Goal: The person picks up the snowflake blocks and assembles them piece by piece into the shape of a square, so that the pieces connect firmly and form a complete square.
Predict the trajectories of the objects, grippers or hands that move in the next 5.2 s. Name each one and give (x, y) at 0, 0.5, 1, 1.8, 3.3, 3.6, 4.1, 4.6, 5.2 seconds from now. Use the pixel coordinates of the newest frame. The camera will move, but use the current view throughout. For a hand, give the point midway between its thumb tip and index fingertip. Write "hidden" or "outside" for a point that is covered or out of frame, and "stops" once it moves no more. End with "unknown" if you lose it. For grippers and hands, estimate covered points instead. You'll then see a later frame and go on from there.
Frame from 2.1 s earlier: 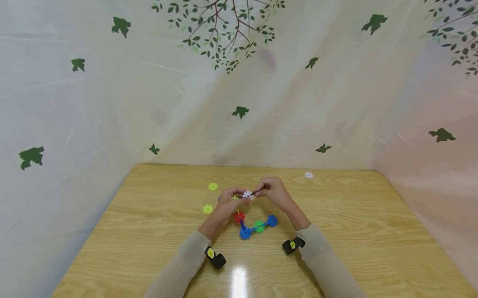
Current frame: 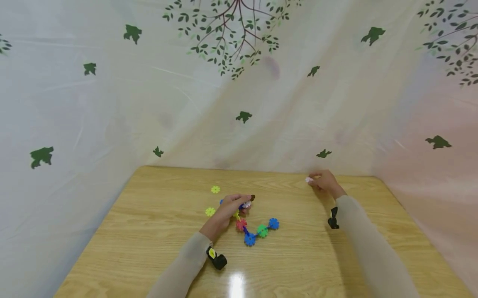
multicolored snowflake block assembly: (241, 225) (242, 225) (241, 226) (241, 224) (241, 224) (240, 225) (240, 225) (245, 229) (253, 238)
white snowflake block: (308, 180) (307, 184) (282, 190) (258, 192) (255, 193) (255, 194) (255, 195) (255, 196) (250, 201)
right hand: (309, 180) (307, 184) (282, 187) (259, 188) (256, 190) (256, 191) (255, 191) (254, 192) (249, 193)

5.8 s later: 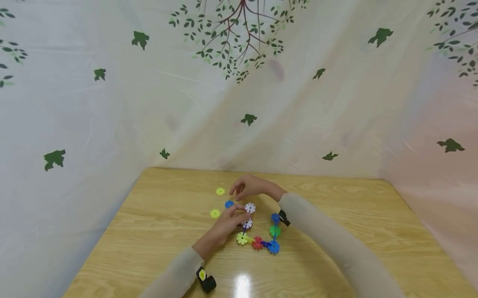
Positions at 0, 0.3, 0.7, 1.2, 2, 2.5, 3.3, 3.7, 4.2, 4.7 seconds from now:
multicolored snowflake block assembly: (258, 243) (257, 243) (257, 243) (258, 243) (265, 229) (264, 228) (266, 229) (265, 229) (267, 230) (269, 233)
white snowflake block: (250, 208) (250, 208) (250, 209) (249, 207) (248, 198) (251, 196) (253, 198) (253, 198) (253, 199) (251, 203)
blue snowflake block: (229, 204) (229, 204) (229, 205) (240, 198) (258, 193) (260, 195) (260, 197) (259, 198) (258, 199) (256, 202)
left hand: (249, 212) (249, 213) (249, 213) (249, 211) (250, 201) (251, 196) (253, 198) (254, 198) (253, 200) (252, 203)
right hand: (234, 198) (231, 201) (230, 204) (242, 198) (259, 194) (261, 197) (262, 200) (261, 199) (260, 200) (257, 201)

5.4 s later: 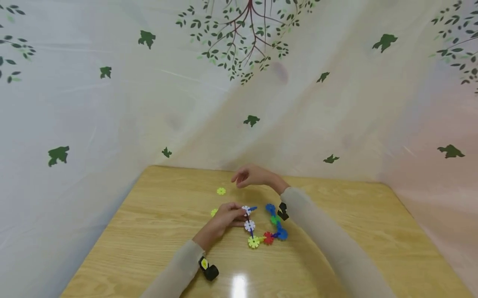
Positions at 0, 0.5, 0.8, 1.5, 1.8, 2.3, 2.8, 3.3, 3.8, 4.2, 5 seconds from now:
white snowflake block: (246, 210) (246, 211) (246, 211) (247, 208) (247, 206) (249, 202) stops
blue snowflake block: (253, 208) (253, 209) (253, 210) (254, 207) (253, 205) (256, 201) stops
yellow snowflake block: (221, 191) (221, 191) (221, 192) (242, 193) (251, 192) (264, 193) (266, 198) (264, 198) stops
left hand: (248, 212) (247, 212) (247, 212) (248, 209) (249, 205) (253, 200) (253, 199) (254, 198) stops
right hand: (236, 184) (225, 191) (223, 192) (243, 193) (251, 190) (265, 190) (267, 195) stops

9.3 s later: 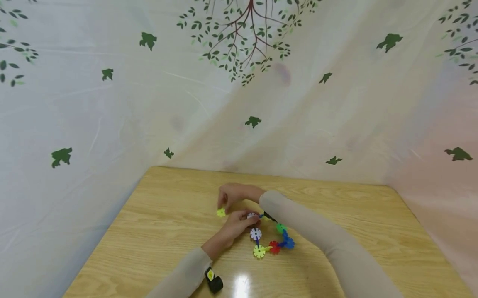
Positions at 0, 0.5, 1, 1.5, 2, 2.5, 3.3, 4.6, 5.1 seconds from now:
multicolored snowflake block assembly: (274, 248) (274, 247) (274, 247) (274, 247) (275, 247) (273, 246) (271, 241) (269, 238) (267, 236)
white snowflake block: (252, 216) (252, 217) (252, 217) (251, 216) (251, 216) (252, 213) (252, 206) (251, 203) (250, 201)
blue snowflake block: (261, 216) (261, 216) (261, 217) (261, 216) (261, 216) (262, 213) (262, 206) (260, 204) (259, 201)
yellow snowflake block: (267, 217) (266, 218) (267, 217) (267, 217) (267, 216) (268, 213) (267, 206) (266, 203) (265, 202)
yellow snowflake block: (221, 213) (222, 213) (225, 205) (224, 211) (228, 205) (244, 201) (271, 197) stops
left hand: (258, 216) (259, 218) (259, 218) (260, 218) (260, 218) (263, 213) (263, 205) (262, 202) (260, 200)
right hand: (223, 212) (225, 211) (228, 205) (225, 208) (229, 206) (244, 199) (274, 197) (277, 203) (274, 202)

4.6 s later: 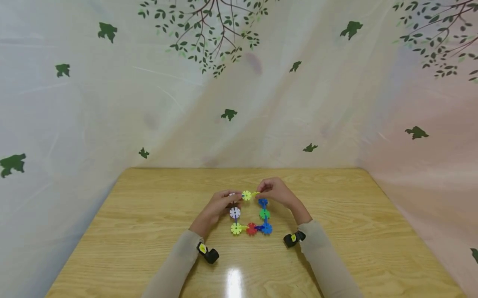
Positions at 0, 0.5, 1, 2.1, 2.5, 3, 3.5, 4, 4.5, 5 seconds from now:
multicolored snowflake block assembly: (252, 228) (249, 228) (247, 228) (244, 226) (243, 226) (242, 227) (240, 225) stops
white snowflake block: (232, 196) (230, 195) (229, 196) (227, 193) (226, 194) (226, 193) stops
blue snowflake block: (241, 196) (240, 194) (240, 194) (239, 193) (238, 194) (237, 194) stops
yellow snowflake block: (246, 195) (245, 194) (244, 194) (244, 193) (243, 193) (242, 194) (239, 192) stops
yellow snowflake block: (255, 194) (253, 191) (252, 192) (251, 192) (250, 193) (250, 192) (246, 191) stops
left hand: (243, 195) (241, 192) (240, 193) (240, 191) (240, 190) (239, 190) (236, 190) stops

